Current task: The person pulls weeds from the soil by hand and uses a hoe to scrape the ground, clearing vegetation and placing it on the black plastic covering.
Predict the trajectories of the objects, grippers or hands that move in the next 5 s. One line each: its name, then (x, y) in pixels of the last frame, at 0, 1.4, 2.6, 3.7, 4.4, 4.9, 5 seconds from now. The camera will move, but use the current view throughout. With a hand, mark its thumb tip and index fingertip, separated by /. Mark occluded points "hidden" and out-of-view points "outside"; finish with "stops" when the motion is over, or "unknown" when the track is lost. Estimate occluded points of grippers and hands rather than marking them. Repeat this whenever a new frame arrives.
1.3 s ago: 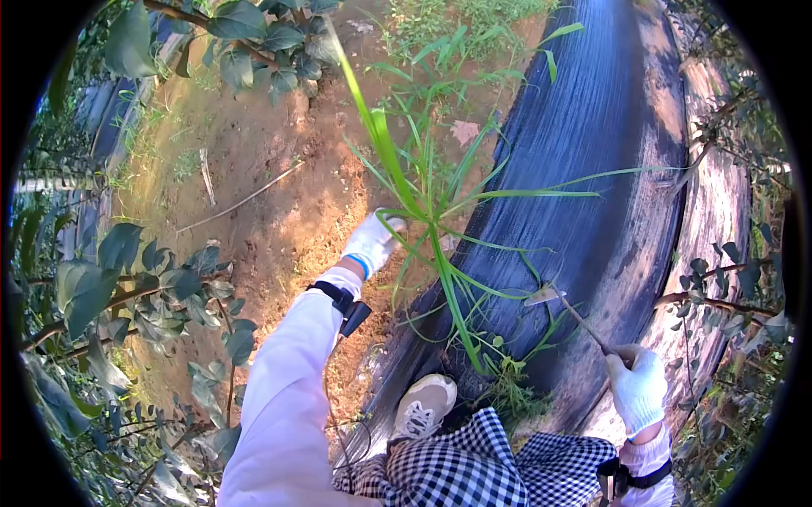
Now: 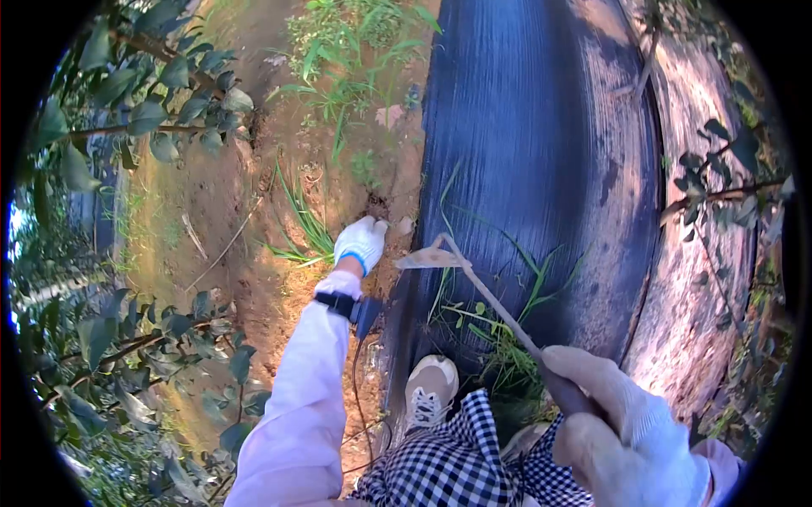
small metal hand hoe: (502, 314) (562, 194) (577, 190) (574, 185) (580, 186) (584, 181) (587, 179)
long narrow-bladed grass clump: (308, 234) (531, 286) stops
small bunch of weed sprigs: (364, 169) (340, 162) (337, 172) (359, 136) (419, 145) (427, 111) (505, 172)
left hand: (382, 223)/(373, 230) (355, 183)/(357, 179) (345, 199)/(335, 180) (365, 144)/(359, 138) (403, 157)/(398, 145) (424, 137)/(419, 132) (486, 216)/(488, 202)
right hand: (582, 425)/(555, 360) (597, 229)/(586, 210) (621, 222)/(613, 207) (619, 218)/(612, 204) (622, 213)/(613, 201) (627, 205)/(619, 196) (632, 199)/(623, 191)

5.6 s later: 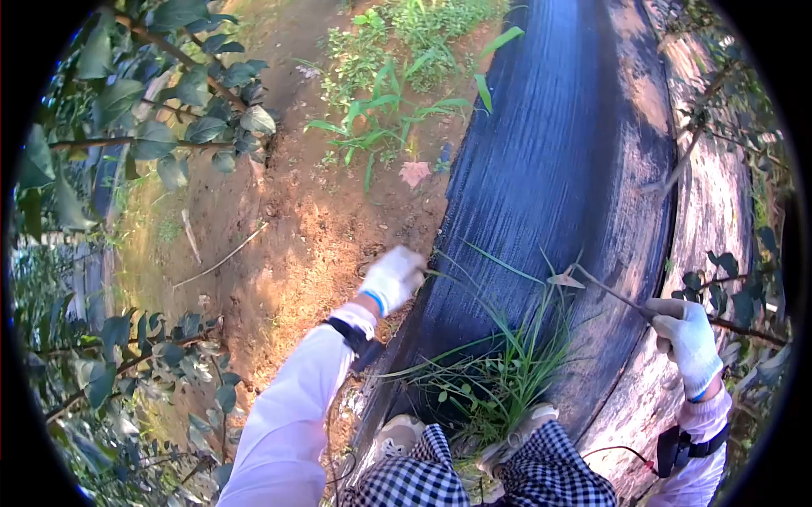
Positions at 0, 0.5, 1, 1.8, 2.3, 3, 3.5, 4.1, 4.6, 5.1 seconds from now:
small metal hand hoe: (615, 294) (642, 245) (677, 205) (612, 171) (614, 182) (612, 178) stops
broad-bladed grass clump: (383, 124) (383, 124) (383, 124) (383, 124) (383, 124) (383, 124) (383, 124) (383, 124) (383, 124) (429, 102)
left hand: (420, 277)/(422, 268) (397, 261)/(391, 225) (327, 274)/(313, 256) (302, 181)/(297, 176) (313, 175)/(306, 167) (318, 182)/(316, 176) (340, 163)/(337, 152) (320, 125)/(315, 124) (367, 168)/(362, 156) (403, 127)/(402, 117)
right hand: (660, 321)/(651, 308) (668, 259)/(660, 252) (704, 232)/(692, 217) (653, 195)/(645, 190) (658, 209)/(649, 203) (655, 201)/(649, 197) stops

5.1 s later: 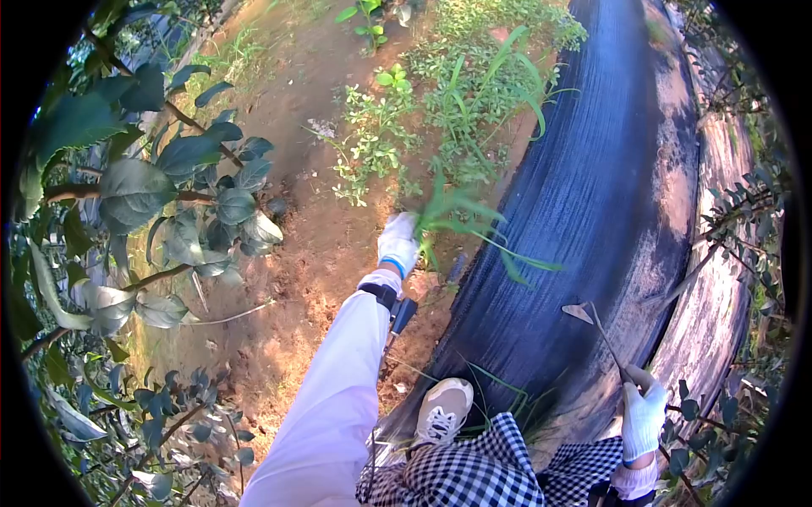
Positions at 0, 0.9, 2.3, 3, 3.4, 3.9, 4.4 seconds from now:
broad-bladed grass clump: (450, 218) (284, 198) (451, 266) (397, 226) (447, 235) (472, 187) (480, 187)
left hand: (418, 232)/(419, 218) (323, 220)/(321, 220) (401, 279)/(405, 263) (397, 258)/(392, 250) (428, 275)/(434, 261) (483, 235)/(483, 214) (467, 214)/(471, 199)

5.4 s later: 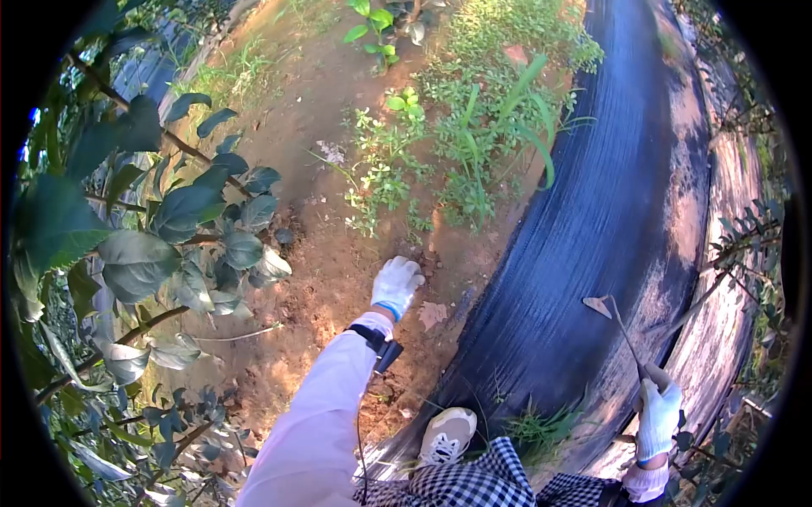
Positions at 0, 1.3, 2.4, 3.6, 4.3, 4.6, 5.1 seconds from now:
small metal hand hoe: (628, 340) (630, 325) stops
bunch of small-leaved weeds: (379, 181) (378, 171) (386, 186) (385, 158) (351, 156) (383, 157) (384, 146)
left hand: (416, 277)/(412, 270) (361, 185)/(358, 175) (387, 196)/(387, 189) (383, 168)/(378, 165) (365, 169)/(364, 161) (393, 177)/(384, 169) (399, 163)/(393, 154)
right hand: (648, 380)/(647, 368) (662, 359)/(659, 350) (660, 364)/(660, 353) (659, 363)/(659, 352) (661, 359)/(658, 346) (661, 351)/(655, 344) (662, 359)/(664, 348)

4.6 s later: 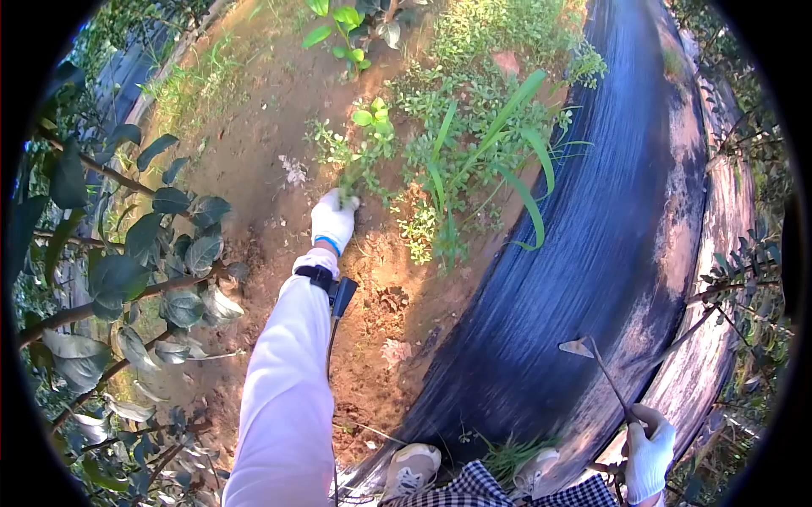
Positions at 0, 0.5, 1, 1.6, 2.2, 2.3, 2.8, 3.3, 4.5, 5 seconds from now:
small metal hand hoe: (612, 382) (611, 380) (614, 384) (613, 387) (615, 389) (614, 389) (634, 378) (636, 369) (656, 313) hidden
bunch of small-leaved weeds: (346, 180) (346, 168) (386, 209) (340, 194) (461, 225) (473, 245) (524, 388) (524, 388) (524, 388) hidden
left hand: (358, 202)/(348, 192) (364, 187)/(358, 176) (395, 226)/(396, 206) (381, 198)/(390, 222) (455, 239)/(452, 221) (473, 252)/(466, 234) (486, 336)/(486, 306) (383, 255)/(385, 246) (343, 278)/(332, 277) unknown
right hand: (636, 422)/(632, 411) (637, 424)/(641, 411) (637, 423)/(638, 413) (633, 429)/(632, 418) (633, 431)/(633, 419) (633, 430)/(633, 417) (656, 420)/(654, 407) (659, 414)/(657, 400) (698, 323)/(694, 313) unknown

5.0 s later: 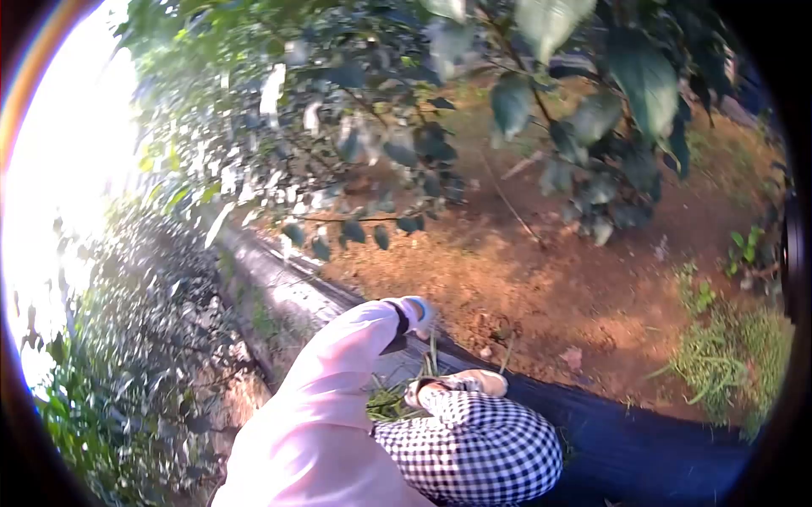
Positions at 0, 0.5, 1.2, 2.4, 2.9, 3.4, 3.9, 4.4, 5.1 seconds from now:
small metal hand hoe: hidden hidden (662, 506) outside outside (657, 505) (659, 503) (684, 481) (674, 468)
small round-leaved seedling: (699, 297) (699, 297) (699, 297) (699, 297) (699, 297) (699, 297) (704, 300) (709, 306) (721, 266)

